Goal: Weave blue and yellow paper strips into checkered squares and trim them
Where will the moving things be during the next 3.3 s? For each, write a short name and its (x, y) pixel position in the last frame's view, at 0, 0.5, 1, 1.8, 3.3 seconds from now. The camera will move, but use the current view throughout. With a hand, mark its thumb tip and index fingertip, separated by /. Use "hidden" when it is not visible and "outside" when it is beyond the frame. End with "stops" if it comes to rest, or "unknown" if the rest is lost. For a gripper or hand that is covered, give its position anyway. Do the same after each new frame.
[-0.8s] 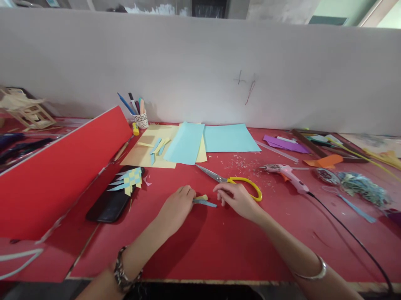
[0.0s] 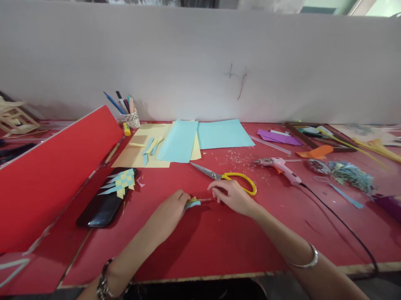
bunch of blue and yellow paper strip offcuts: (193, 202) (193, 198) (190, 179) (205, 203) (149, 141)
left hand: (183, 205)/(189, 206) (185, 198)/(186, 206) (191, 188)/(191, 185) (197, 203)/(197, 202) (157, 148)/(153, 146)
right hand: (214, 190)/(210, 195) (215, 189)/(208, 194) (216, 189)/(209, 193) (219, 186)/(212, 181) (220, 188)/(219, 182)

